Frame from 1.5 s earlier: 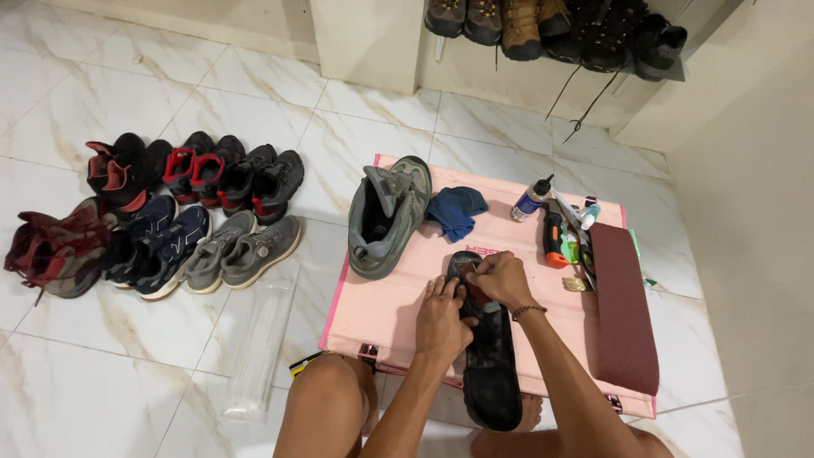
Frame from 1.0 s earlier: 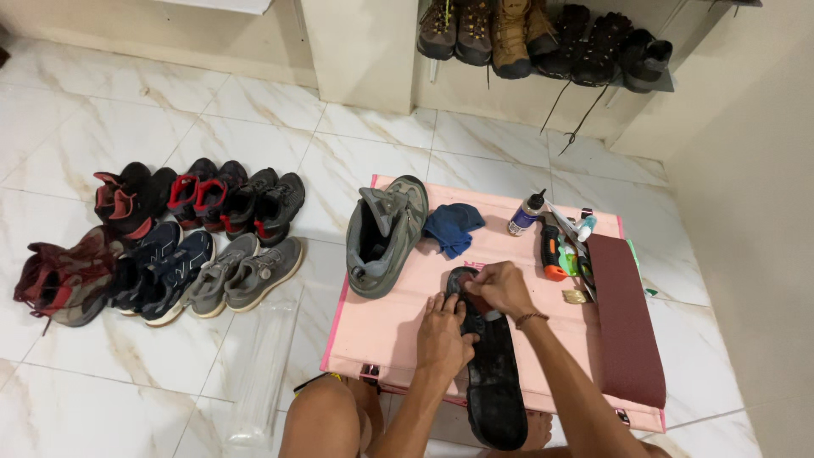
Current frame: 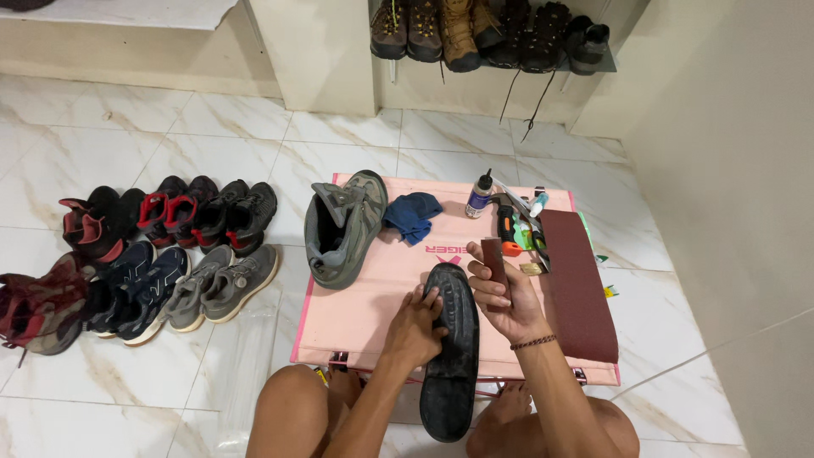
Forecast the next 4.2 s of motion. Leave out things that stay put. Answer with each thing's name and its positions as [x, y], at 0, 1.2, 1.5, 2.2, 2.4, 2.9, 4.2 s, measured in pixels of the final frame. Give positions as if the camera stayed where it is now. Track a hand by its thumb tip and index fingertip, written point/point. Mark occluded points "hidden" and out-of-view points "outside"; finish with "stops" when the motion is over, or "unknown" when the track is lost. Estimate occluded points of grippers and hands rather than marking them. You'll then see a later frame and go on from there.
small piece of maroon sandpaper: [495, 270] [474, 267] [463, 254] [473, 261] [485, 253] [445, 294] [442, 287]
left hand: [450, 332]/[441, 300] [471, 267]/[469, 256] [463, 249]/[455, 228] [463, 251]/[461, 260] [455, 275]/[445, 277] [466, 336]/[443, 314] [464, 340]/[450, 316]
right hand: [491, 257]/[468, 247] [487, 246]/[504, 242] [473, 256]/[466, 267] [484, 249]/[463, 253] [499, 244]/[499, 243] [447, 281]/[448, 276] [444, 281]/[442, 276]

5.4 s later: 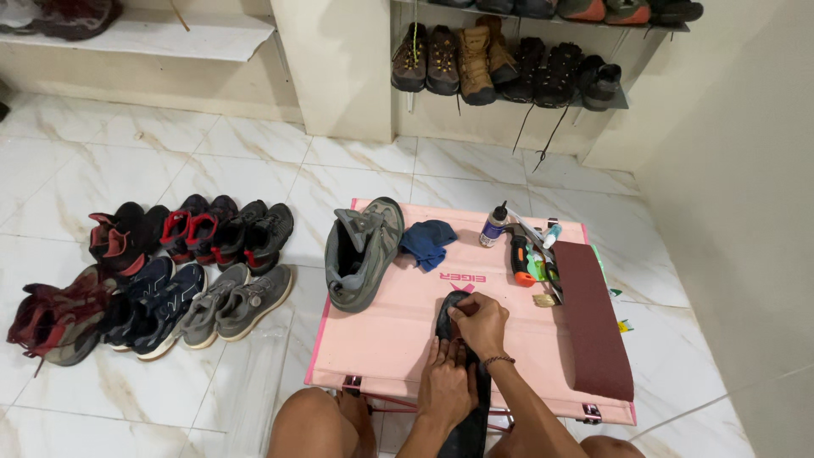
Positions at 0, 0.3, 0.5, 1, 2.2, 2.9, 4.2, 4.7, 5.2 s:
small piece of maroon sandpaper: [466, 308] [465, 310] [463, 308] [462, 308] [467, 316] [469, 315] [518, 319] stops
left hand: [476, 367]/[462, 343] [475, 369]/[463, 343] [477, 375]/[465, 343] [476, 377]/[466, 346] [488, 377]/[467, 337] [473, 374]/[465, 341] [468, 340]/[464, 316] [470, 340]/[463, 314] [471, 340]/[475, 318]
right hand: [450, 309]/[456, 309] [449, 312]/[456, 312] [452, 305]/[456, 306] [451, 305]/[456, 303] [455, 309]/[461, 315] [457, 312]/[463, 314] [519, 299]/[521, 300] [529, 297]/[528, 297] [527, 299]/[527, 296]

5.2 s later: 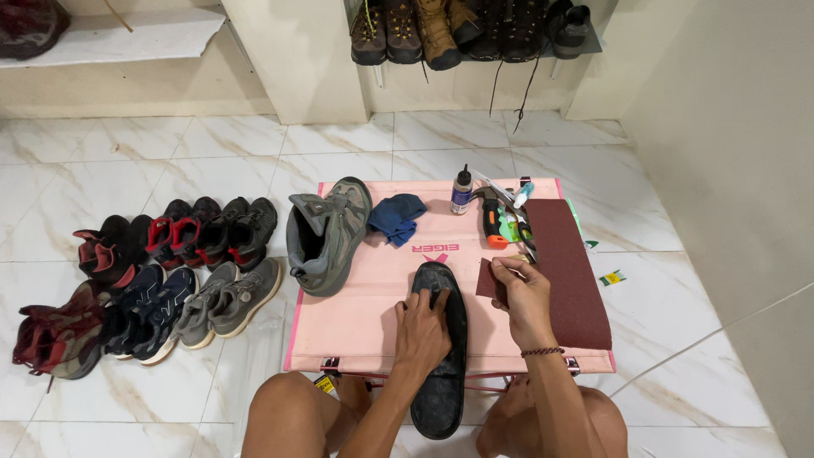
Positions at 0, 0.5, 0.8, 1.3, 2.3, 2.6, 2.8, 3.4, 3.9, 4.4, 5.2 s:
small piece of maroon sandpaper: [488, 280] [465, 307] [458, 306] [459, 296] [452, 308] [452, 313] [453, 291] [451, 306] [453, 294] [495, 300] [489, 297]
left hand: [445, 311]/[448, 290] [445, 327]/[433, 303] [441, 330]/[436, 305] [437, 339]/[435, 309] [438, 343]/[435, 311] [438, 344]/[435, 314] [440, 342]/[436, 311] [441, 346]/[435, 314] [441, 347]/[436, 314] [430, 315]/[440, 304] [429, 271]/[416, 263]
right hand: [495, 264]/[495, 261] [464, 290]/[463, 288] [455, 291]/[463, 291] [456, 293]/[463, 283] [453, 300]/[462, 283] [452, 304]/[462, 288] [449, 289]/[462, 283] [454, 298]/[461, 288] [455, 290]/[462, 278] [487, 281]/[501, 275] [483, 281]/[489, 273]

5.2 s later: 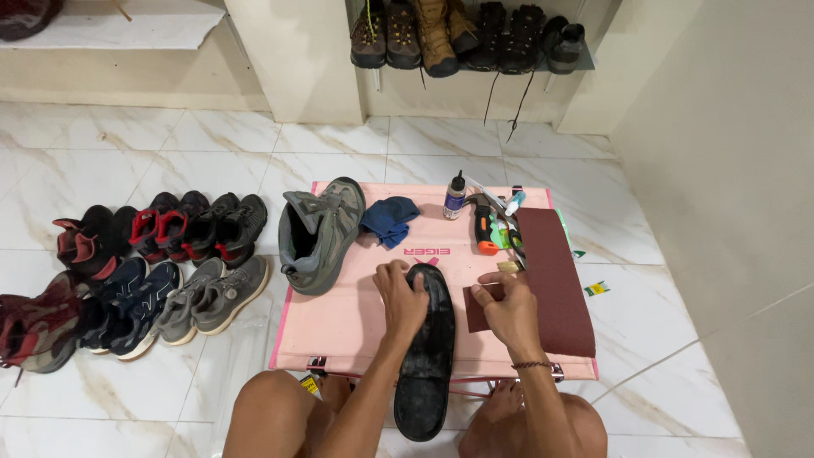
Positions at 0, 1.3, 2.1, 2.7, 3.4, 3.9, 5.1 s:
black rubber shoe sole: [429, 350] [429, 358] [435, 360] [426, 372] stops
small piece of maroon sandpaper: [480, 307] [465, 312] [465, 315] [464, 320] [463, 316] [452, 308] [448, 309]
left hand: [420, 278]/[408, 270] [424, 267]/[430, 277] [424, 275]/[428, 279] [456, 333]/[425, 292] [453, 313]/[426, 284] [441, 320]/[417, 280] [453, 323]/[434, 287]
right hand: [474, 290]/[480, 282] [445, 274]/[432, 287] [450, 285]/[443, 298] [451, 294]/[461, 303] [457, 300]/[454, 305] [449, 291]/[446, 286] [451, 297]/[460, 294]

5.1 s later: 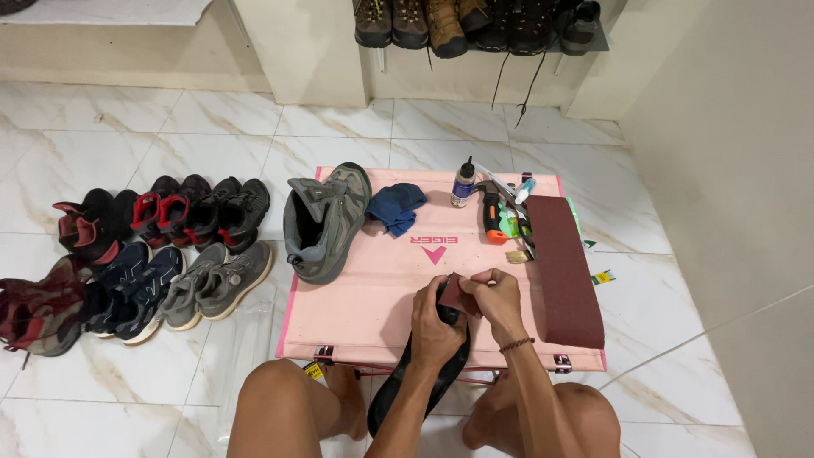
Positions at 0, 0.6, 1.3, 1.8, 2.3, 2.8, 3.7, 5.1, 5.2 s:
small piece of maroon sandpaper: [458, 295] [455, 305] [455, 290] [457, 298] [456, 292] [460, 289] [460, 295] [480, 297] [478, 296]

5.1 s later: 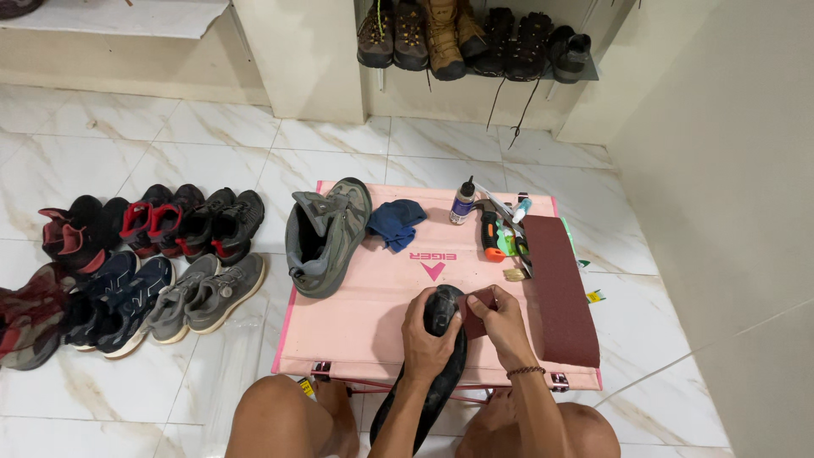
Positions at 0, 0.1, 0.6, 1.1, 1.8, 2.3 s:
left hand: [456, 313]/[437, 289] [456, 312]/[446, 286] [459, 313]/[445, 287] [467, 316]/[449, 296] [459, 313]/[451, 304] [448, 321]/[452, 304]
right hand: [470, 299]/[470, 299] [468, 296]/[470, 300] [461, 297]/[460, 300] [466, 299]/[466, 300] [471, 312]/[473, 311] [456, 311]/[457, 309]

